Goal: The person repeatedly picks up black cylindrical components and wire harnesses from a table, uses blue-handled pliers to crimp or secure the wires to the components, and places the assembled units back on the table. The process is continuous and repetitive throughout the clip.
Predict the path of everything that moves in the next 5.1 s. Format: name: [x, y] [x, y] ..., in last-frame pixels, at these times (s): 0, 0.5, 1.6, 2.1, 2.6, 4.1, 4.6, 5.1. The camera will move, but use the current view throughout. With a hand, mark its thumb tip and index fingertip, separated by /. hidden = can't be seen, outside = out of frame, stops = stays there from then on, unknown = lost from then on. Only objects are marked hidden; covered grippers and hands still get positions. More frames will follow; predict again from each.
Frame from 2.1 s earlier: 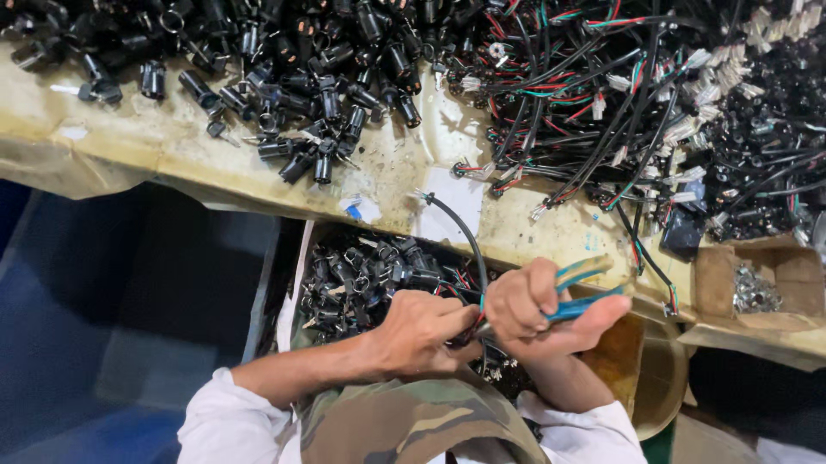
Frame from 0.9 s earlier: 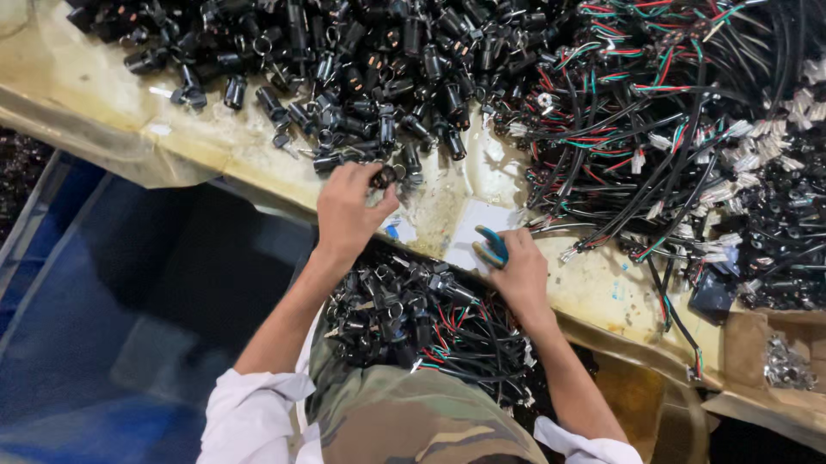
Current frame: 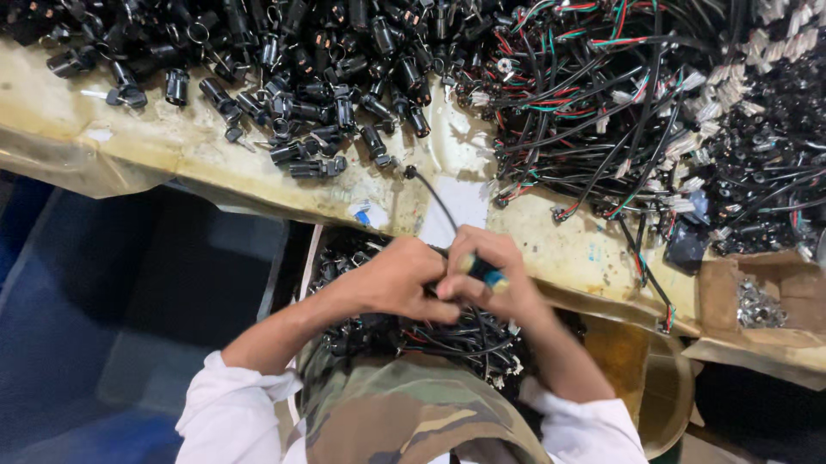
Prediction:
blue-handled pliers: [483, 271] [554, 306] [492, 224] [482, 217] [502, 284] [533, 126] [669, 79] [540, 163]
black cylindrical key switch: [434, 289] [459, 337] hidden hidden hidden hidden hidden hidden
black wire harness: [445, 217] [472, 255] hidden hidden hidden hidden hidden hidden
black cylindrical key switch: [373, 142] [373, 142] [373, 141] [417, 213] [447, 293] [434, 295] [432, 311] [444, 323]
black wire harness: hidden hidden [546, 198] [539, 194] [450, 228] [484, 257] [489, 268] [501, 283]
left hand: [451, 306]/[439, 286] [470, 353]/[454, 337] [399, 164]/[382, 162] [430, 234]/[421, 207] [462, 311]/[460, 293] [449, 304]/[451, 287] [452, 325]/[458, 307] [450, 351]/[482, 333]
right hand: [436, 281]/[450, 271] [608, 320]/[537, 324] [485, 233]/[491, 210] [477, 222]/[481, 212] [470, 304]/[475, 284] [515, 134]/[552, 127] [686, 95]/[692, 81] [549, 172]/[560, 156]

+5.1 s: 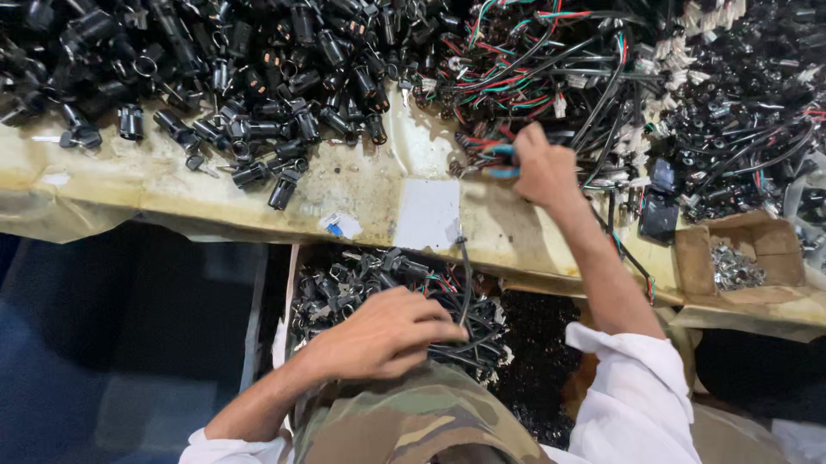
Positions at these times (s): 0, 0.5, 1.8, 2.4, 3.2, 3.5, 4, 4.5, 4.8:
blue-handled pliers: [501, 161] [478, 169] [471, 183] [416, 224] [505, 276] [446, 281] [522, 299] [498, 147] [576, 130]
black cylindrical key switch: hidden hidden hidden [356, 156] [402, 272] [399, 296] [431, 341] hidden hidden
black wire harness: hidden hidden [511, 204] [501, 206] [492, 187] [422, 216] [438, 255] [454, 351] hidden
left hand: [424, 365]/[453, 343] [404, 384]/[426, 369] [397, 120]/[406, 104] [375, 167]/[354, 143] [416, 291]/[422, 266] [423, 311]/[415, 294] [454, 355]/[434, 337] [387, 373]/[416, 331] [336, 230]/[321, 208]
right hand: [511, 169]/[518, 152] [463, 169]/[487, 154] [452, 192]/[459, 177] [415, 234]/[421, 211] [448, 278]/[451, 260] [397, 287]/[401, 271] [543, 314]/[496, 325] [486, 142]/[497, 145] [575, 115]/[562, 129]

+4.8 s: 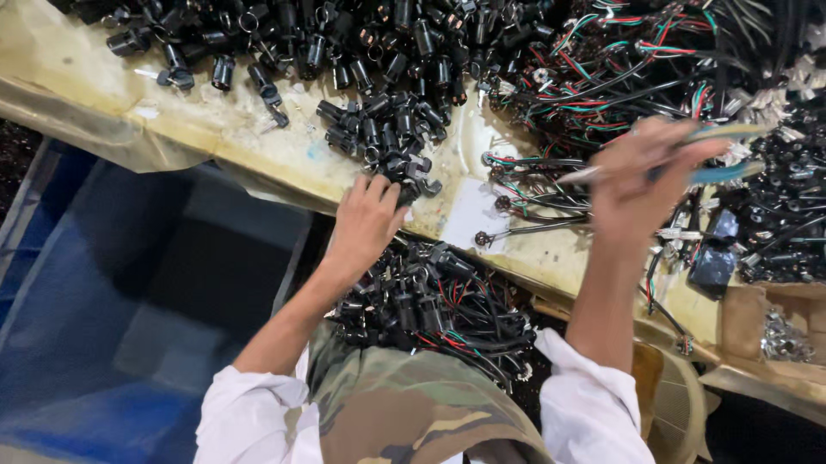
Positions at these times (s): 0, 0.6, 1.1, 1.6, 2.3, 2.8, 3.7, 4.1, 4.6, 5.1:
blue-handled pliers: [678, 160] [474, 210] [508, 198] [607, 242] [470, 231] [540, 277] [506, 299] [518, 295] [517, 320] [498, 279]
black cylindrical key switch: [394, 196] [467, 239] hidden hidden [443, 240] [434, 234] [468, 309] [465, 293] [470, 309] [462, 284]
black wire harness: hidden hidden hidden hidden [536, 195] [548, 219] [484, 233] [495, 226] [508, 234] [469, 229]
black wire harness: [549, 227] [549, 227] [549, 227] [577, 241] [564, 233] stops
left hand: [402, 213]/[394, 189] [452, 191]/[454, 166] [475, 282]/[491, 282] [492, 273]/[492, 273] [454, 254]/[448, 228] [414, 211]/[435, 239] [483, 337]/[491, 319] [468, 323]/[471, 298] [474, 333]/[476, 313] [470, 302]/[457, 287]
right hand: [681, 144]/[662, 156] [480, 226]/[481, 201] [486, 205]/[500, 198] [569, 237]/[581, 234] [460, 238]/[475, 218] [497, 265]/[514, 260] [470, 299]/[478, 289] [478, 307]/[490, 292] [507, 328]/[487, 314] [458, 287]/[476, 281]

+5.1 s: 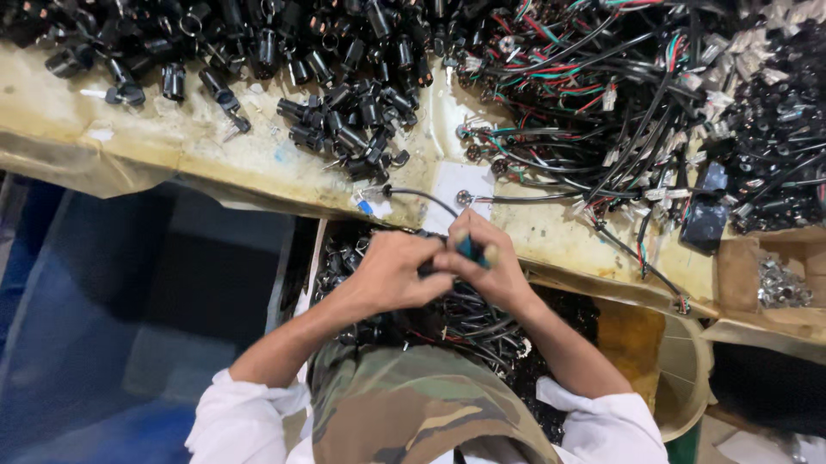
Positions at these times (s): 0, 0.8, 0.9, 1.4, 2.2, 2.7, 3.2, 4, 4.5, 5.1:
blue-handled pliers: [472, 250] [555, 292] [550, 287] [532, 184] [465, 190] [544, 250] [484, 254] [509, 119] [543, 149] [469, 219]
black cylindrical key switch: [430, 262] [449, 302] [457, 316] [408, 353] hidden hidden hidden hidden hidden hidden
black wire harness: [436, 202] [470, 231] [477, 232] [500, 325] hidden hidden hidden hidden hidden hidden
black cylindrical key switch: hidden hidden hidden hidden [369, 158] [433, 245] [432, 268] [418, 304] hidden hidden
black wire harness: [532, 200] [532, 200] [532, 200] [523, 194] [539, 177] [538, 182] [467, 176] [490, 337] hidden hidden
black cylindrical key switch: hidden hidden hidden hidden hidden hidden hidden hidden [375, 109] [416, 187]
black wire harness: hidden hidden hidden hidden hidden hidden hidden hidden [561, 179] [527, 156]
left hand: [447, 277]/[432, 264] [454, 314]/[439, 302] [466, 336]/[448, 314] [413, 370]/[443, 359] [389, 173]/[383, 145] [449, 264]/[458, 245] [458, 277]/[451, 258] [412, 348]/[445, 332] [366, 132]/[382, 110] [426, 199]/[431, 178]
right hand: [432, 264]/[449, 255] [609, 325]/[541, 288] [618, 316]/[538, 299] [489, 209]/[506, 192] [474, 204]/[471, 178] [476, 236]/[493, 225] [438, 258]/[466, 243] [499, 126]/[516, 127] [538, 142]/[537, 138] [455, 222]/[474, 209]

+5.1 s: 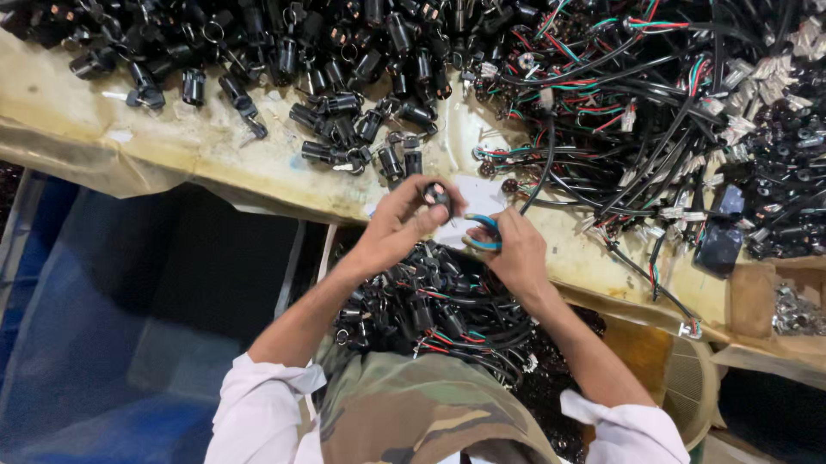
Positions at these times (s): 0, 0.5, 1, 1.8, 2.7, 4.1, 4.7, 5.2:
blue-handled pliers: [484, 233] [507, 283] [598, 324] [588, 139] [476, 223] [590, 333] [545, 182] [497, 223]
black cylindrical key switch: [436, 198] [458, 289] [475, 332] [415, 357] hidden hidden hidden hidden
black wire harness: [545, 174] [504, 213] [495, 247] [504, 331] hidden hidden hidden hidden
black cylindrical key switch: hidden hidden hidden hidden [431, 169] [478, 339] hidden hidden
black wire harness: hidden hidden hidden hidden [534, 190] [502, 250] hidden hidden
black cylindrical key switch: [416, 116] [416, 116] [416, 116] [416, 116] [416, 116] [416, 116] [418, 104] [443, 205]
left hand: [445, 211]/[451, 191] [474, 312]/[469, 291] [488, 340]/[472, 326] [444, 394]/[472, 376] [436, 184]/[435, 152] [504, 351]/[489, 320] [422, 137]/[437, 103] [451, 227]/[440, 193]
right hand: [470, 235]/[489, 224] [482, 302]/[487, 281] [663, 354]/[578, 327] [542, 145]/[552, 158] [466, 237]/[485, 219] [606, 354]/[559, 345] [510, 186]/[514, 183] [487, 229]/[502, 215]

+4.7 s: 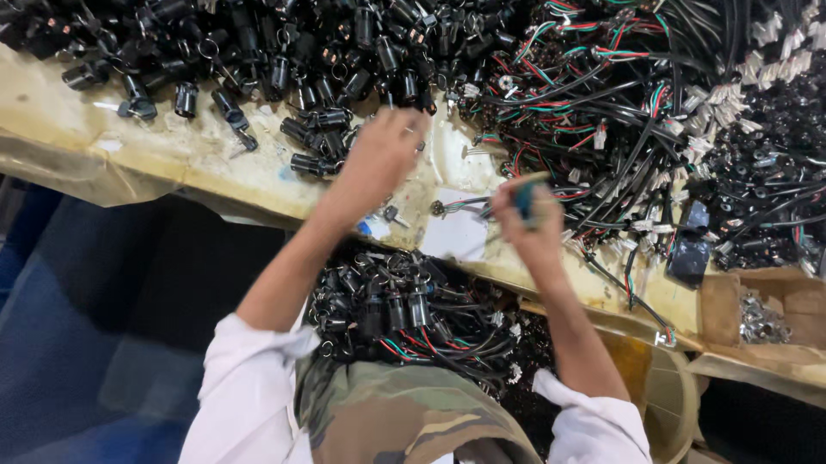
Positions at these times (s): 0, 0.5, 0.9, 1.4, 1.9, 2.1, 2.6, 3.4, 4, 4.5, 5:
blue-handled pliers: [524, 198] [480, 238] [496, 237] [493, 272] [566, 317] [572, 335] [439, 201] [452, 235] [490, 290] [574, 321] [534, 206]
black cylindrical key switch: [403, 125] [428, 217] [424, 245] [439, 282] [463, 323] [463, 316] hidden hidden hidden hidden hidden
black wire harness: hidden [542, 223] [541, 208] [472, 207] [483, 249] [488, 247] [471, 351] hidden hidden hidden hidden
black cylindrical key switch: [375, 176] [375, 176] [375, 176] [375, 176] [375, 176] [375, 176] [375, 176] [404, 219] [438, 293] [461, 344] [367, 190]
black wire harness: hidden hidden hidden hidden hidden hidden hidden [524, 234] [464, 228] [498, 270] [443, 139]
left hand: [407, 157]/[421, 125] [436, 241]/[425, 209] [450, 265]/[442, 234] [453, 307]/[449, 287] [476, 351]/[464, 328] [487, 343]/[482, 313] [398, 350]/[442, 312] [421, 236]/[404, 208] [451, 321]/[444, 300] [470, 362]/[454, 340] [402, 175]/[405, 142]
right hand: [491, 203]/[495, 200] [471, 244]/[485, 231] [482, 232]/[486, 223] [446, 280]/[455, 268] [625, 340]/[548, 332] [595, 358]/[544, 343] [441, 200]/[447, 190] [444, 247]/[460, 227] [479, 299]/[469, 283] [629, 361]/[553, 339] [521, 198]/[539, 196]

